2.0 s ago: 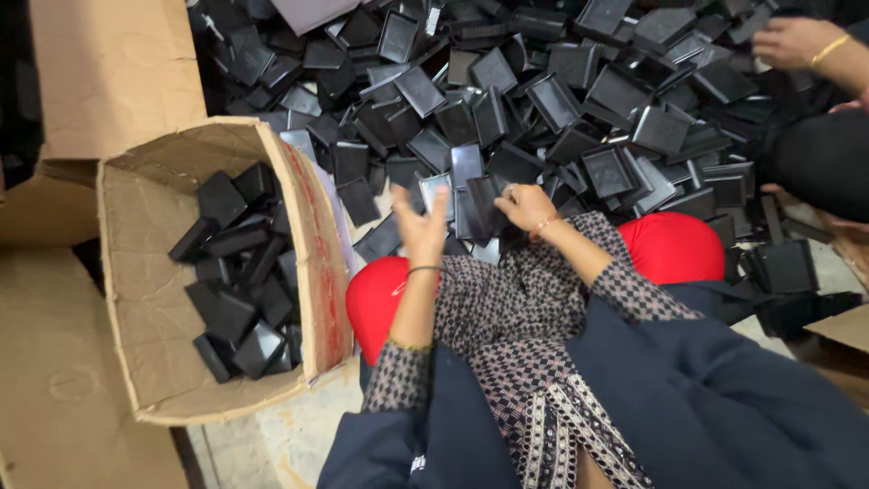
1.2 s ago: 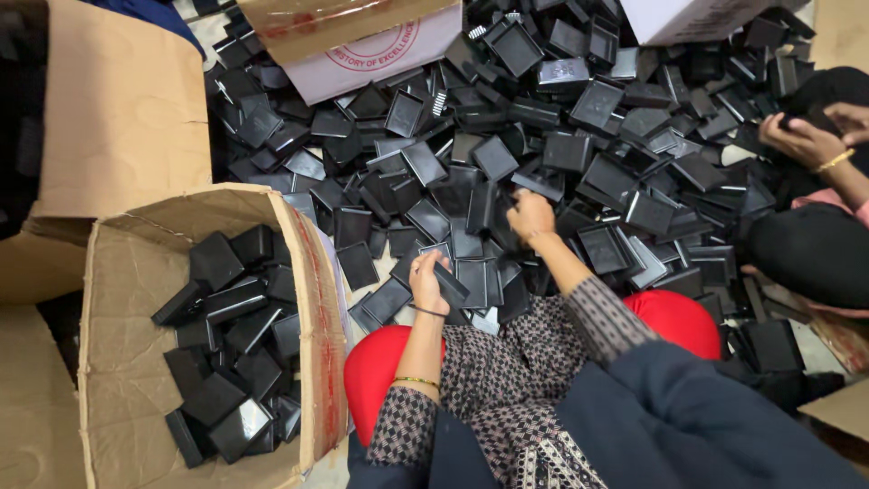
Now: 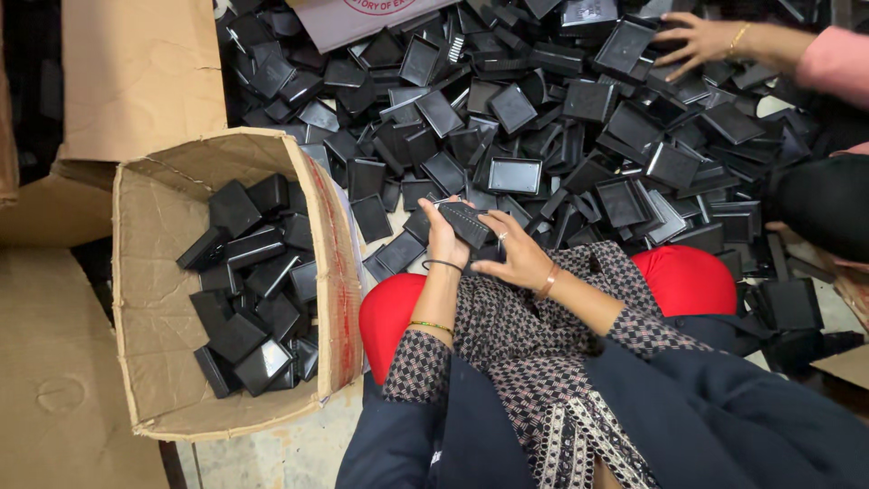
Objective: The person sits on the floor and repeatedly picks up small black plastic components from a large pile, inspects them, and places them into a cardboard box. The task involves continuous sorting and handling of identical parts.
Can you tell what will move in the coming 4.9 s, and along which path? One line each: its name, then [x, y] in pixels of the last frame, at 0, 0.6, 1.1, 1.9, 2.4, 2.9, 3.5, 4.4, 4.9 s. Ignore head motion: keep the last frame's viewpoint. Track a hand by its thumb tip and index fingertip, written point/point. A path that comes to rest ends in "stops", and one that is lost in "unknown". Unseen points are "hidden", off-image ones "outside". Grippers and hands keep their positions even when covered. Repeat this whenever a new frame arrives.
black plastic case: [464, 224] [244, 261] [295, 288] hidden hidden hidden hidden hidden hidden
black ribbed plastic case half: [468, 220] [241, 256] hidden hidden hidden hidden hidden hidden hidden
black plastic case: hidden hidden [463, 216] [463, 211] [472, 216] [176, 238] [205, 264] stops
black plastic case: hidden hidden hidden hidden hidden hidden hidden [472, 244] [451, 230]
left hand: [422, 200]/[459, 194] [202, 264]/[206, 285] [435, 179]/[435, 171] [423, 183]/[457, 182] [419, 181]/[446, 195] [375, 206]/[405, 187] [422, 185]/[417, 192] [456, 211]/[452, 204] [429, 185]/[435, 188]
right hand: [481, 255]/[484, 215] [506, 192]/[510, 185] [487, 193]/[487, 190] [476, 223]/[470, 200] [476, 242]/[479, 216] [271, 245]/[235, 189] [435, 194]/[445, 194] [475, 115]/[459, 91] [547, 255]/[537, 207]

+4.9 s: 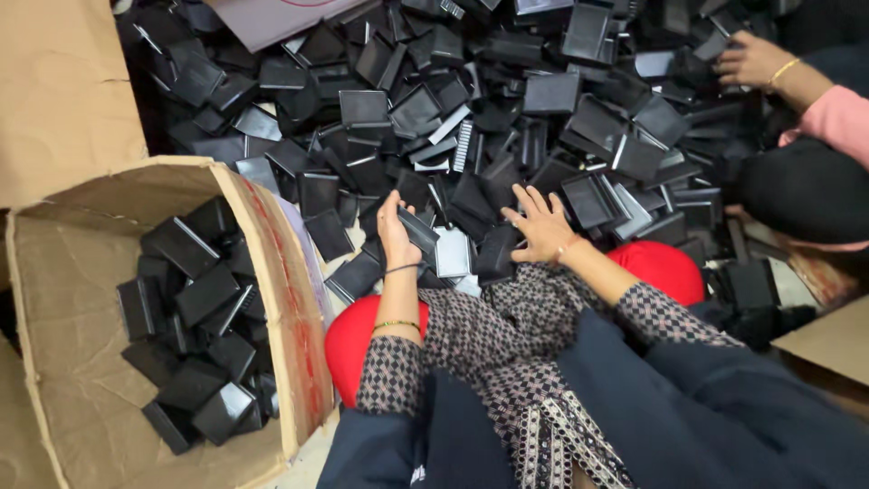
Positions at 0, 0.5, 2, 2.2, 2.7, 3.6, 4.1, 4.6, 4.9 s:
black plastic case: [417, 231] [419, 227] [418, 222] [283, 333] [142, 265] stops
left hand: [388, 191]/[395, 193] [368, 189]/[409, 182] [340, 205]/[378, 195] [336, 213]/[370, 199] [389, 182]/[416, 186] [419, 184]/[440, 189] [449, 196]/[469, 216] [413, 185]/[427, 195] [433, 183]/[444, 192]
right hand: [517, 255]/[503, 206] [491, 178]/[497, 155] [435, 254]/[437, 226] [318, 334]/[275, 284] [453, 225]/[473, 203] [423, 233]/[431, 205] [452, 245]/[451, 225] [448, 141]/[471, 111] [457, 212]/[469, 186]

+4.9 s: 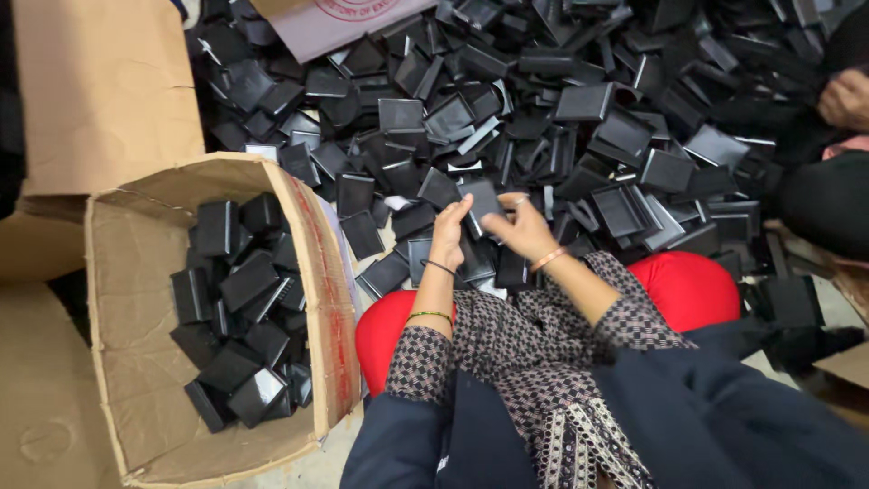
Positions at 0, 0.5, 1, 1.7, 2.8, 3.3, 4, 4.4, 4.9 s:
black plastic case: [468, 244] [460, 234] [455, 229] [244, 221] stops
black plastic case: hidden hidden hidden hidden [455, 238] [454, 225] [451, 210] [470, 215] [290, 297]
left hand: [463, 188]/[473, 198] [404, 201]/[448, 194] [396, 193]/[438, 207] [402, 193]/[434, 192] [446, 192]/[446, 195] [419, 193]/[446, 195] [448, 198]/[435, 175] [445, 191]/[444, 187] [383, 199]/[406, 189]
right hand: [486, 216]/[499, 191] [466, 260]/[466, 228] [471, 255]/[476, 226] [506, 252]/[507, 226] [490, 214]/[501, 212] [471, 229]/[476, 205] [463, 226]/[463, 207] [479, 218]/[475, 199] [362, 251]/[359, 203]

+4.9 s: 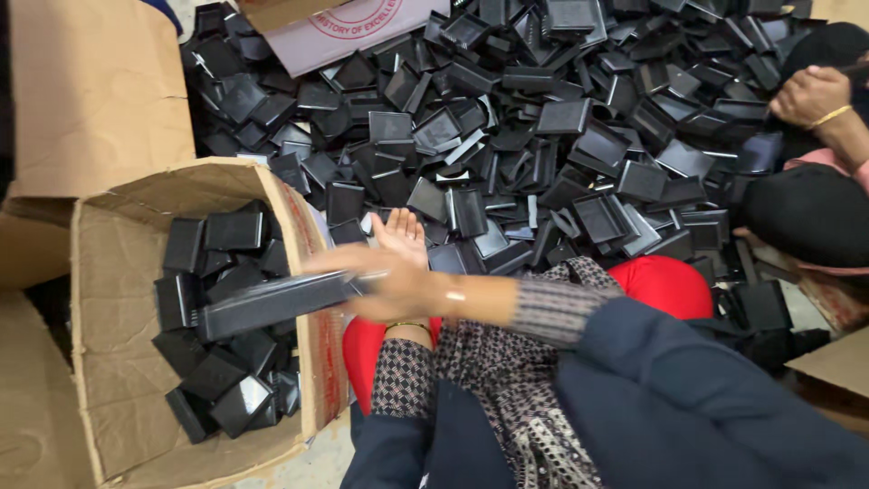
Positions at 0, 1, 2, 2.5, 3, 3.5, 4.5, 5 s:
black plastic case: [278, 302] [224, 284] stops
black plastic case: hidden [428, 219] [451, 230] [400, 222] [177, 278] stops
left hand: [373, 207]/[395, 199] [431, 214]/[419, 180] [410, 202]/[439, 199] [352, 214]/[394, 208] [405, 203]/[426, 208] [449, 218]/[454, 227] [441, 216]/[450, 218] [453, 215]/[463, 218]
right hand: [352, 253]/[350, 205] [486, 199]/[492, 195] [455, 257]/[456, 219] [417, 260]/[418, 225] [461, 173]/[462, 159] [492, 247]/[497, 220] [491, 103]/[496, 82] [489, 203]/[491, 173]

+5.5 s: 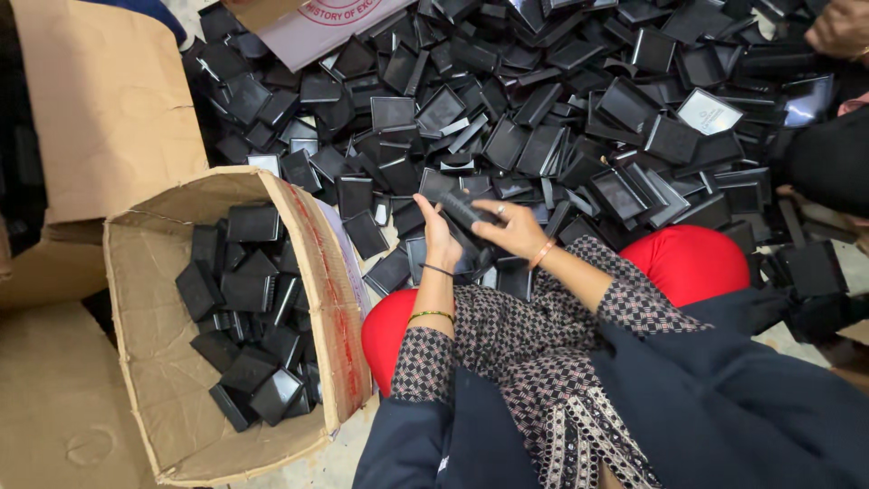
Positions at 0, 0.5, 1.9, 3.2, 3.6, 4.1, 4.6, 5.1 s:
black plastic case: [460, 224] [457, 234] [257, 344] stops
black plastic case: hidden hidden [446, 232] [256, 220] stops
black plastic case: hidden hidden hidden [483, 213] [479, 230] [471, 231] [210, 314] hidden
left hand: [414, 194]/[460, 186] [399, 206]/[443, 206] [448, 215]/[433, 203] [470, 204]/[475, 205] [418, 209]/[460, 195] [468, 220]/[456, 199] [255, 280]/[203, 280] [467, 200]/[473, 190]
right hand: [477, 227]/[477, 204] [471, 266]/[468, 225] [540, 192]/[547, 174] [488, 228]/[496, 191] [486, 242]/[484, 217] [486, 245]/[482, 223] [500, 212]/[512, 198] [492, 235]/[502, 230]

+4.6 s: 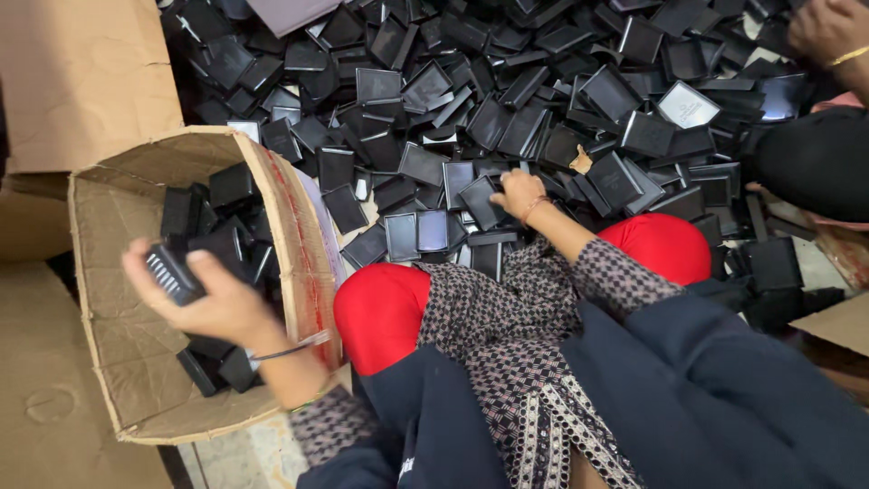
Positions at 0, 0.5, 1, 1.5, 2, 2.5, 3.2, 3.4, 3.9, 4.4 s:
black plastic case: hidden hidden [446, 232] [454, 232] [451, 225] [453, 215] [452, 215] [437, 218] [185, 319] [247, 298]
left hand: [224, 241]/[170, 237] [447, 178]/[455, 170] [438, 197]/[426, 185] [443, 187]/[450, 187] [427, 177]/[447, 178] [401, 179]/[441, 179] [401, 181]/[441, 181] [390, 185]/[428, 187] [158, 322]/[142, 340] [339, 68]/[310, 82]
right hand: [481, 194]/[494, 181] [470, 214]/[481, 211] [549, 60]/[589, 35] [499, 151]/[503, 137] [459, 217]/[468, 173] [455, 236]/[456, 203] [454, 246]/[452, 209] [448, 246]/[450, 205] [427, 236]/[418, 206] [509, 243]/[508, 227]

